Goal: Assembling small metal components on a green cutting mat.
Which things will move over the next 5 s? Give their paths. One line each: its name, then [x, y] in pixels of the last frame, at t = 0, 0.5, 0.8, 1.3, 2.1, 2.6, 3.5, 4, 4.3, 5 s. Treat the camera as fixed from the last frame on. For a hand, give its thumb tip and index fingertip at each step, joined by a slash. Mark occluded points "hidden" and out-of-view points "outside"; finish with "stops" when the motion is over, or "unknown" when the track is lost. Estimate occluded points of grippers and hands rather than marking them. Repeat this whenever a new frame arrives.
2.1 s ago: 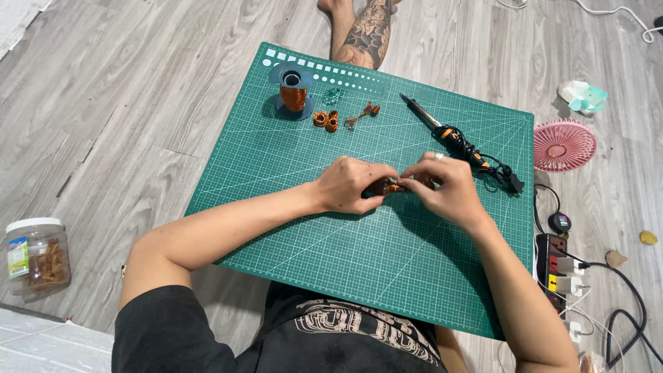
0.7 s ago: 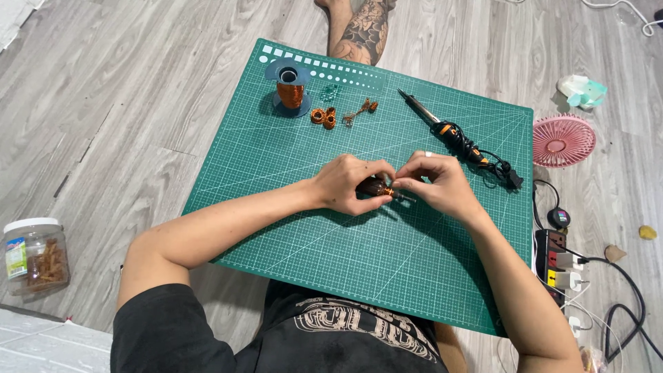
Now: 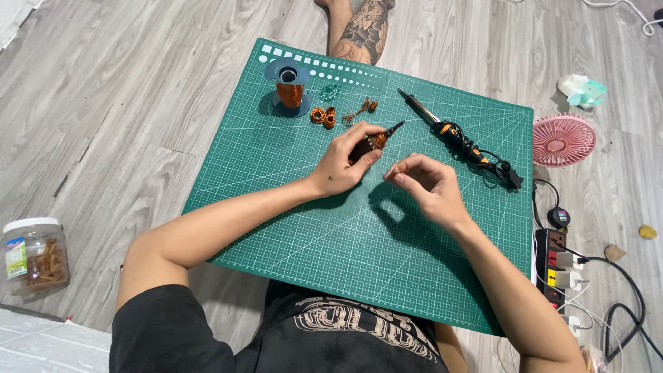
brown and orange precision screwdriver: [368, 145] [369, 143] [370, 146] [369, 137] [354, 119] [351, 118] [337, 103] [338, 106] [350, 122] [349, 128]
left hand: [381, 153]/[383, 132] [383, 152]/[386, 132] [385, 156]/[386, 138] [375, 140]/[382, 126] [362, 120]/[357, 107] [361, 120]/[354, 103] [346, 100]/[338, 82] [348, 102]/[342, 89] [365, 125]/[359, 109] [359, 121]/[358, 111]
right hand: [397, 178]/[394, 174] [393, 178]/[392, 171] [404, 174]/[414, 175] [398, 183]/[398, 167] [404, 177]/[402, 170] [426, 169]/[430, 173] [430, 189]/[432, 193] [431, 159]/[445, 168] [493, 132]/[504, 150] [438, 150]/[492, 126]

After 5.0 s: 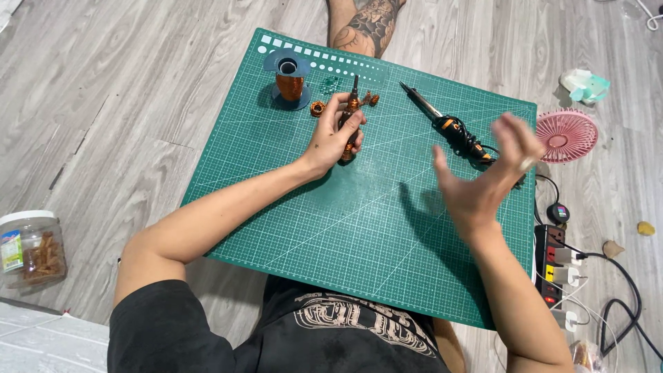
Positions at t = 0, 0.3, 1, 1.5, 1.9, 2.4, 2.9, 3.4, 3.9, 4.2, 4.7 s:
brown and orange precision screwdriver: [350, 120] [351, 125] [355, 122] [342, 112] [342, 109] [355, 131] [373, 162] [377, 180] [378, 181] [372, 159] [379, 176]
left hand: [361, 113]/[360, 103] [362, 116]/[360, 106] [358, 109]/[357, 105] [345, 97]/[344, 93] [358, 105]/[350, 91] [374, 136]/[368, 114] [393, 172]/[392, 151] [389, 188]/[398, 171] [387, 193]/[400, 172] [388, 170]/[389, 150] [387, 185]/[396, 165]
right hand: [442, 145]/[500, 121] [368, 212]/[364, 201] [376, 189]/[372, 180] [399, 196]/[374, 186] [447, 168]/[437, 160] [390, 206]/[404, 211] [402, 167]/[403, 159] [412, 173]/[401, 170] [409, 168]/[407, 162] [402, 167]/[401, 162] [410, 161]/[410, 156]

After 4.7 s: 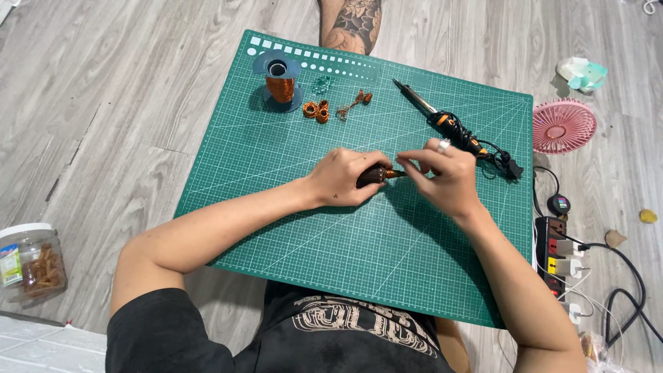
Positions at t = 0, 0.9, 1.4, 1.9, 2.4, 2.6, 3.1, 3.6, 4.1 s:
brown and orange precision screwdriver: [373, 176] [365, 157] [366, 159] [368, 167] [370, 176] [372, 180] [365, 158] [370, 165] [371, 169]
left hand: [381, 185]/[389, 164] [383, 169]/[384, 154] [383, 172]/[388, 161] [382, 181]/[388, 166] [382, 191]/[389, 167] [378, 193]/[390, 158] [382, 170]/[385, 150] [385, 179]/[390, 162] [385, 184]/[391, 163]
right hand: [403, 160]/[402, 155] [395, 162]/[398, 160] [395, 161]/[400, 159] [396, 161]/[397, 161] [397, 163]/[398, 156] [399, 167]/[402, 161] [394, 166]/[399, 159] [392, 172]/[396, 168] [399, 161]/[399, 155]

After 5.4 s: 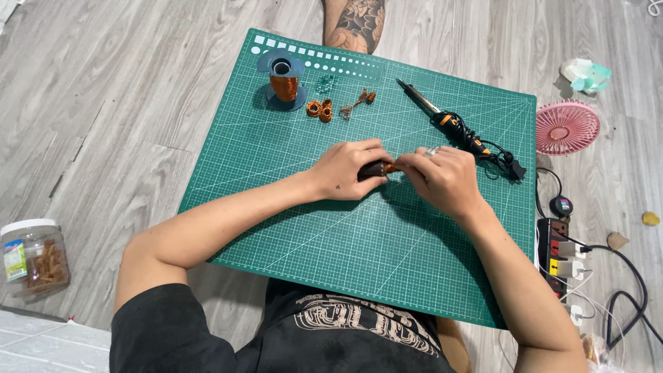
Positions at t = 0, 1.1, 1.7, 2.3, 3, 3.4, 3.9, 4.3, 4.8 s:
brown and orange precision screwdriver: [374, 170] [376, 172] [374, 164] [378, 175] [371, 155] [378, 170] [375, 181] [372, 156] [371, 182]
left hand: [385, 181]/[390, 165] [384, 185]/[390, 165] [386, 175]/[391, 153] [381, 182]/[391, 166] [387, 164]/[384, 145] [389, 179]/[389, 163] [387, 196]/[399, 166] [387, 164]/[389, 146] [390, 192]/[388, 181]
right hand: [401, 159]/[405, 161] [404, 165]/[402, 157] [398, 168]/[401, 158] [403, 167]/[403, 158] [394, 173]/[388, 161] [398, 178]/[395, 170] [405, 164]/[407, 160] [398, 175]/[396, 170] [394, 182]/[396, 174]

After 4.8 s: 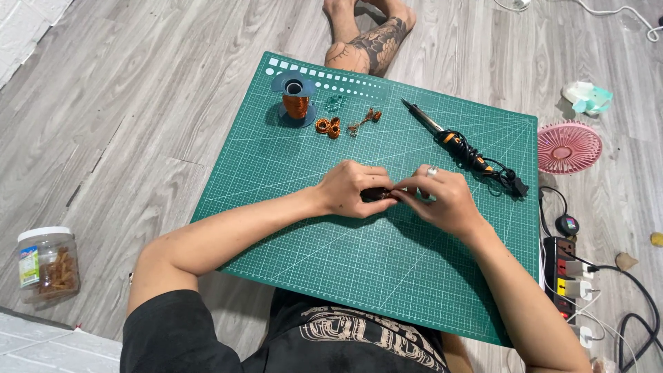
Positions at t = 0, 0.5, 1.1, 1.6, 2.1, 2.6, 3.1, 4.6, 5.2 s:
brown and orange precision screwdriver: [374, 194] [373, 182] [376, 162] [387, 194] [388, 216] [388, 213] [390, 228] [393, 242] [393, 208]
left hand: [392, 204]/[390, 193] [386, 195]/[397, 179] [388, 171]/[394, 149] [391, 192]/[397, 187] [394, 238]/[404, 235] [394, 232]/[405, 228] [392, 252]/[404, 248] [388, 262]/[403, 264] [398, 220]/[409, 205]
right hand: [396, 194]/[398, 186] [403, 179]/[403, 172] [404, 173]/[397, 173] [393, 196]/[389, 195] [392, 198]/[381, 179] [405, 178]/[403, 163] [390, 187]/[389, 175] [393, 210]/[380, 183] [423, 160]/[421, 156]

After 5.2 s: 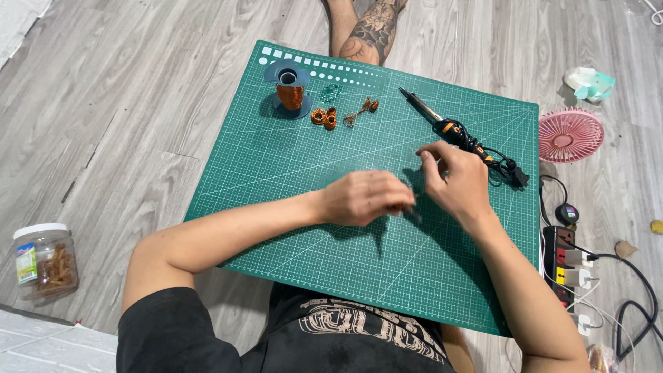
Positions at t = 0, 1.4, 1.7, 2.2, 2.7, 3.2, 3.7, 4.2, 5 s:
brown and orange precision screwdriver: [394, 203] [364, 139] [375, 152] [380, 161] [381, 167] [386, 184] [380, 167] [387, 185] [373, 161]
left hand: [399, 215]/[410, 200] [379, 144]/[371, 128] [389, 161]/[384, 140] [395, 171]/[393, 149] [390, 173]/[398, 153] [391, 194]/[405, 165] [391, 176]/[392, 156] [391, 198]/[405, 168] [390, 166]/[385, 157]
right hand: [424, 154]/[422, 150] [424, 154]/[449, 120] [400, 170]/[405, 157] [409, 164]/[404, 160] [409, 177]/[400, 170] [411, 166]/[412, 160] [403, 181]/[405, 173] [415, 165]/[415, 163] [402, 177]/[401, 177]

